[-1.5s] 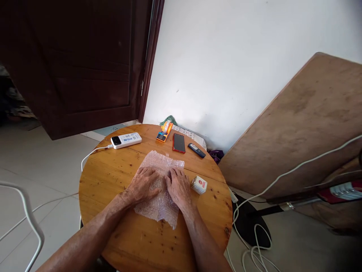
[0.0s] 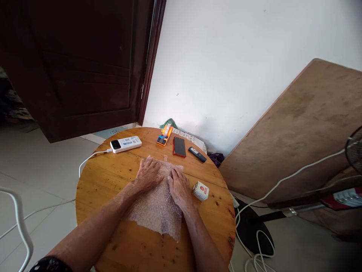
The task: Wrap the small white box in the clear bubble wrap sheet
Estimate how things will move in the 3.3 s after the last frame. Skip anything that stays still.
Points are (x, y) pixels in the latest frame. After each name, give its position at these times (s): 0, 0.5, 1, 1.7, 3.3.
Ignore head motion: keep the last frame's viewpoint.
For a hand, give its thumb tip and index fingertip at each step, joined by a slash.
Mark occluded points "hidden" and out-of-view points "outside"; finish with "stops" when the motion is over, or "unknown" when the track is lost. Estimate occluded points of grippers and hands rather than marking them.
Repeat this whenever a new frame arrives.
clear bubble wrap sheet: (158, 196) (158, 194) (162, 191) (159, 191) (151, 185)
left hand: (162, 176)/(161, 167) (155, 171)/(156, 166) (155, 204)/(157, 181) (141, 195)/(154, 174) (158, 214)/(167, 194)
right hand: (169, 176)/(170, 169) (170, 178)/(170, 170) (173, 180)/(171, 170) (173, 211)/(168, 182) unknown

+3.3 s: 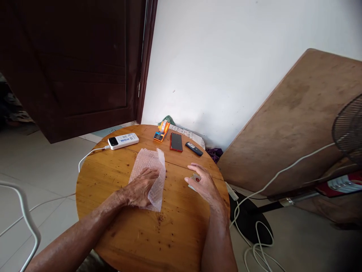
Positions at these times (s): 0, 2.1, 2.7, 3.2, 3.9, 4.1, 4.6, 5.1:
small white box: hidden (167, 170) (163, 174) (157, 178) stops
clear bubble wrap sheet: (148, 178) (155, 182) (154, 184) (154, 185) (152, 185) (152, 185) (152, 182) (155, 176)
left hand: (155, 204)/(163, 186) (157, 198)/(166, 189) (140, 174)/(145, 171) (141, 174)/(145, 171) (141, 174)/(145, 172) (141, 174)/(145, 171) (140, 173)/(145, 169) (141, 199)/(146, 190)

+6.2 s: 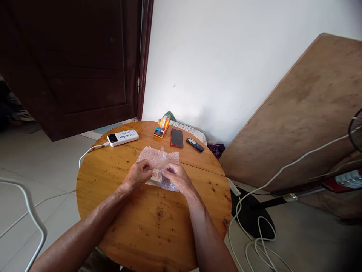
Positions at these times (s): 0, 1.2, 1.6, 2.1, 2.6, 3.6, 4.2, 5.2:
left hand: (152, 171)/(151, 172) (148, 168)/(149, 166) (145, 170)/(146, 167) (141, 169)/(134, 164) (143, 171)/(138, 163) (142, 172)/(141, 170) (148, 171)/(147, 172) (147, 175)/(156, 174)
right hand: (162, 171)/(163, 174) (157, 177)/(153, 173) (157, 177)/(153, 173) (157, 177)/(153, 174) (157, 177)/(153, 174) (157, 177)/(153, 174) (157, 177)/(152, 174) (156, 179)/(155, 169)

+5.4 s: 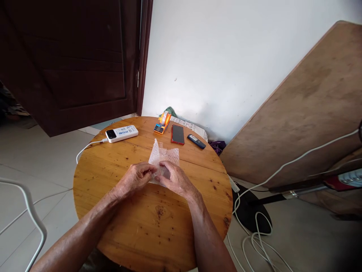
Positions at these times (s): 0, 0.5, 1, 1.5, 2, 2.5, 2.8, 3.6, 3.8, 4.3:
left hand: (151, 173)/(157, 174) (154, 177)/(160, 176) (154, 177)/(160, 178) (154, 177)/(160, 179) (154, 177)/(160, 179) (154, 177)/(160, 179) (154, 177)/(160, 179) (154, 178)/(160, 179) stops
right hand: (158, 177)/(157, 166) (164, 178)/(161, 163) (172, 172)/(169, 170) (173, 173)/(172, 176) (173, 170)/(174, 172) (167, 171)/(173, 176) (168, 172)/(171, 176) (166, 169)/(167, 169) (165, 167)/(166, 167) (164, 164)/(166, 164)

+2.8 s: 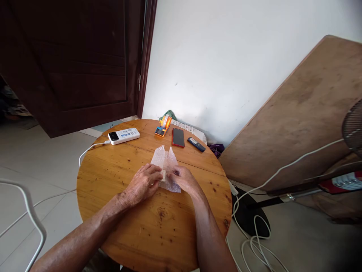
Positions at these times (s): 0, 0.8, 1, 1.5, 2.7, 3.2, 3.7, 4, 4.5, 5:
clear bubble wrap sheet: (166, 168) (165, 168) (165, 167) (163, 166) (161, 164) (161, 164) (160, 161) stops
left hand: (156, 179)/(162, 181) (156, 180)/(162, 182) (156, 180)/(163, 181) (158, 180)/(165, 181) (156, 179)/(163, 181) (156, 177)/(161, 178) (165, 179)/(159, 178) (165, 179)/(160, 179) (158, 178)/(163, 175) (164, 178)/(162, 178)
right hand: (169, 174)/(173, 178) (167, 171)/(168, 172) (166, 169)/(168, 169) (166, 167)/(167, 166) (165, 168)/(165, 163) (164, 169)/(163, 162) (168, 172)/(161, 158) stops

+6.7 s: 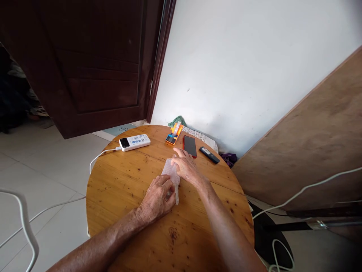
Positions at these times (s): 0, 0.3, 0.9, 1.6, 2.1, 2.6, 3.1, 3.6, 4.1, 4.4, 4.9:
clear bubble wrap sheet: (171, 176) (171, 174) (171, 173) (172, 172) (173, 172) (176, 174) (174, 173) (177, 172) (171, 185) (170, 187) (167, 193)
left hand: (170, 193)/(174, 192) (171, 193)/(174, 194) (170, 192)/(174, 193) (170, 192)/(174, 194) (171, 193)/(175, 195) (172, 192)/(176, 194) (172, 193)/(174, 195) (171, 190)/(174, 194) (170, 190)/(167, 173) (170, 191)/(171, 181) (167, 198)/(172, 181)
right hand: (179, 164)/(172, 166) (174, 164)/(169, 163) (177, 170)/(174, 167) (178, 162)/(178, 160) (176, 159)/(177, 162) (181, 160)/(180, 163) (178, 160)/(177, 162) (182, 158)/(181, 160) (177, 183)/(176, 184) (175, 195)/(173, 198) (172, 202)/(168, 204)

